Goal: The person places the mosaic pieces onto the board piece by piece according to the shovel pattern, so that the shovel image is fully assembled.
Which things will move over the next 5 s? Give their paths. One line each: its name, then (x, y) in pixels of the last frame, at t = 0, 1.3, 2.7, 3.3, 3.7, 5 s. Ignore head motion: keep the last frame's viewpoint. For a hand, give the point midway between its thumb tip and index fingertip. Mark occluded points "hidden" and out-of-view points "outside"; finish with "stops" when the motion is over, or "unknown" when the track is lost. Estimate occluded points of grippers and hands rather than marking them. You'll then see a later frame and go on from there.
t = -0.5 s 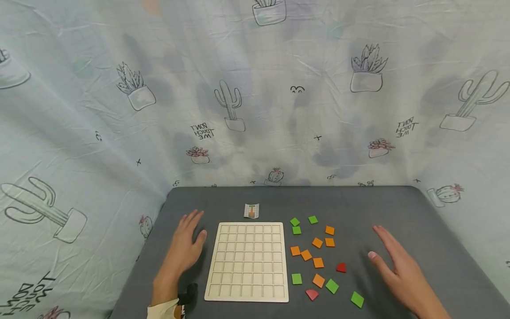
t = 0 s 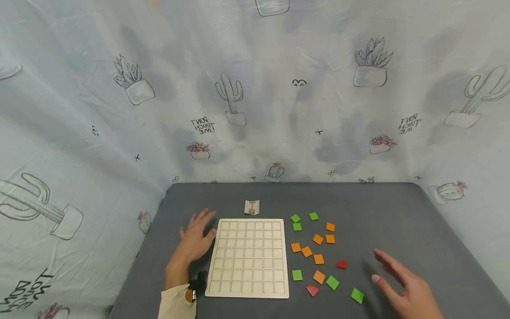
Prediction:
green square mosaic tile: (358, 295) (358, 295) (321, 237) (291, 212) (278, 206) (246, 218)
right hand: (370, 264) (358, 299) (322, 241) (292, 215) (279, 208) (242, 219)

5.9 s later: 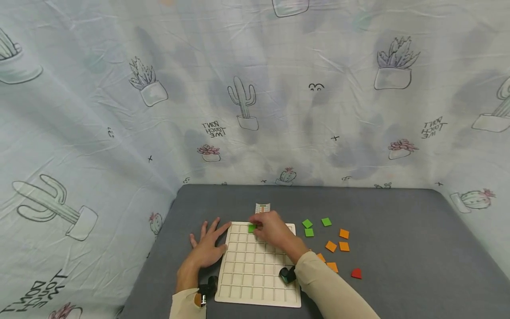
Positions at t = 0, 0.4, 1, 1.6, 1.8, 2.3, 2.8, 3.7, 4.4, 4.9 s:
right hand: (247, 229) (247, 229) (261, 233) (293, 236) (301, 240) (324, 251) (347, 258) (348, 251) stops

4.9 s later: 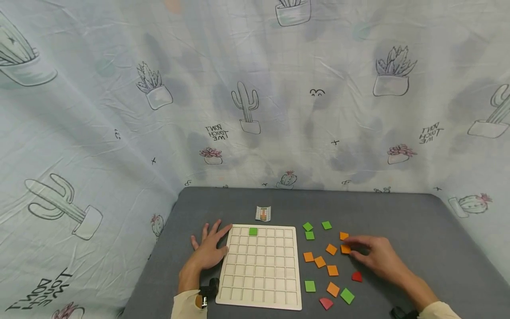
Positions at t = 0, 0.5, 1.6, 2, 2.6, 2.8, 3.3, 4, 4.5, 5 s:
orange square mosaic tile: (345, 249) (339, 247) (300, 239) (285, 235) (266, 235) (264, 237) (262, 239) stops
right hand: (346, 251) (340, 250) (300, 241) (285, 236) (266, 235) (263, 237) (260, 240) (257, 241) (258, 240) (264, 243)

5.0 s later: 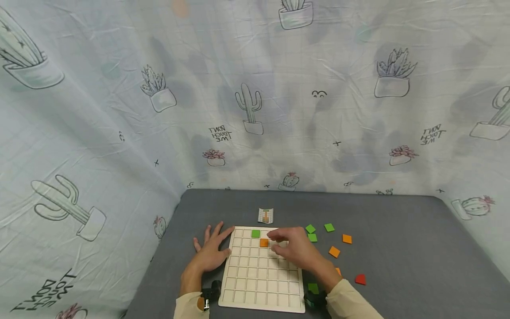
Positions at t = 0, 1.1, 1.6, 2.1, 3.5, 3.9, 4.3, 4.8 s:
right hand: (267, 244) (318, 259) (344, 258) (363, 245) (347, 238) stops

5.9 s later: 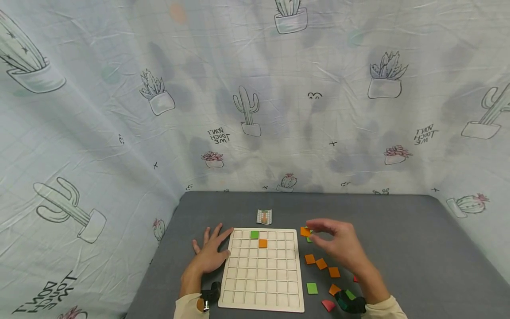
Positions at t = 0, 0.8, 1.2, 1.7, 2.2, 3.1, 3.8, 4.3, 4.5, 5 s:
orange square mosaic tile: (305, 231) (278, 232) (268, 238) (264, 248) (263, 251) stops
right hand: (307, 233) (278, 234) (268, 239) (262, 249) (261, 251) (259, 252) (263, 252) (277, 260) (285, 262) (307, 262)

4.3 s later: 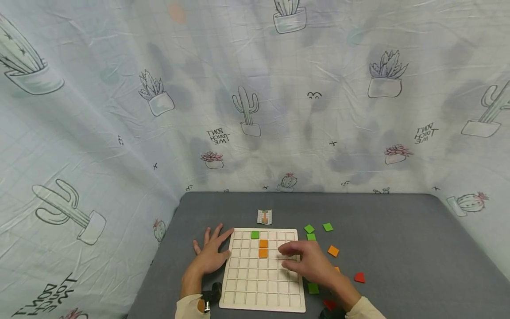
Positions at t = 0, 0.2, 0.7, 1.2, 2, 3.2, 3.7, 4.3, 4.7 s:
orange square mosaic tile: (333, 251) (333, 251) (333, 251) (333, 251) (334, 251) (334, 249) (324, 247) (301, 247) (289, 249)
right hand: (277, 260) (285, 262) (308, 263) (330, 255) (332, 254) (333, 251) (323, 250) (301, 249) (289, 250)

